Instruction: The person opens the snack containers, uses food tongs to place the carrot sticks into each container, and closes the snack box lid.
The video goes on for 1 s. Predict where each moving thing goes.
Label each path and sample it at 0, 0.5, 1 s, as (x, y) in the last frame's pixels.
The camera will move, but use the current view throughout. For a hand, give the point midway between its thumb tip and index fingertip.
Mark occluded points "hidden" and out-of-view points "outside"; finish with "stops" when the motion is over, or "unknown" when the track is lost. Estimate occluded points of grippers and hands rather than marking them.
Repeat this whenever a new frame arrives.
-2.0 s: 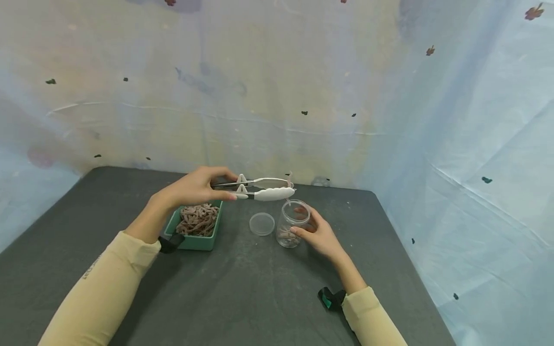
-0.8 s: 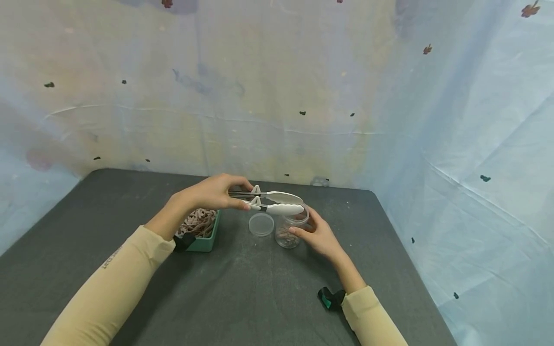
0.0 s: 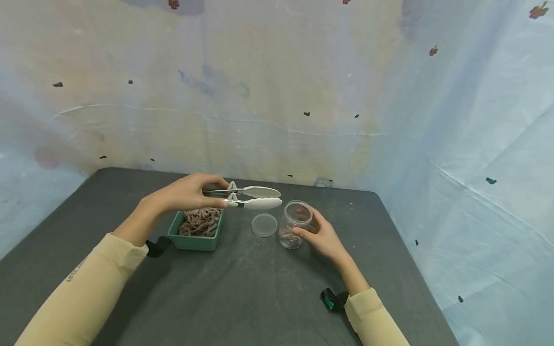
white-tipped metal food tongs: (242, 197) (212, 198) (190, 202)
left hand: (225, 198) (194, 198) (171, 203)

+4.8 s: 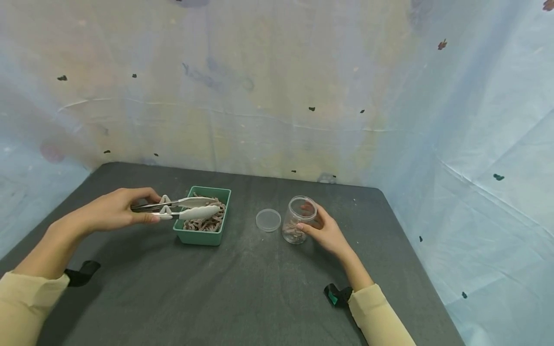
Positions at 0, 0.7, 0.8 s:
bunch of brownish carrot sticks: (209, 206) (216, 194) hidden

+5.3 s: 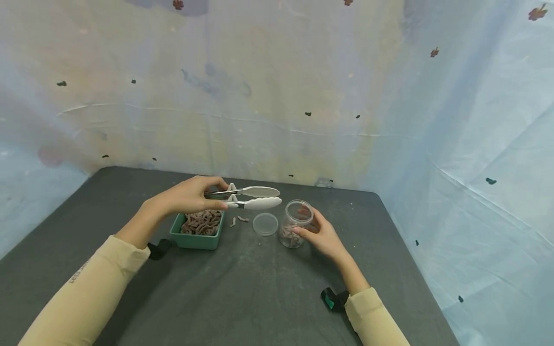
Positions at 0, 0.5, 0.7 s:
white-tipped metal food tongs: (242, 198) (213, 196) (202, 197)
left hand: (225, 199) (195, 198) (185, 199)

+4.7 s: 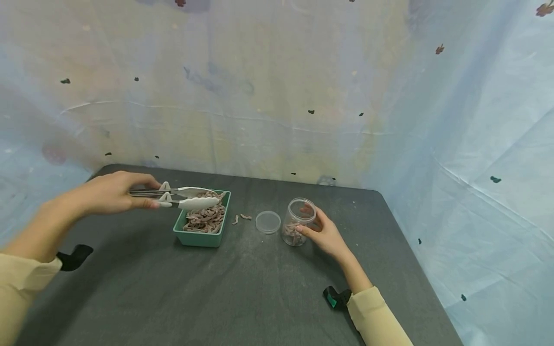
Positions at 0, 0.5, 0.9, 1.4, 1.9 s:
white-tipped metal food tongs: (177, 198) (184, 188) (199, 184) (222, 185) (241, 186)
bunch of brownish carrot sticks: (209, 196) (219, 185) (233, 181) (256, 180) (276, 181)
left hand: (157, 198) (163, 190) (179, 187) (202, 187) (221, 190)

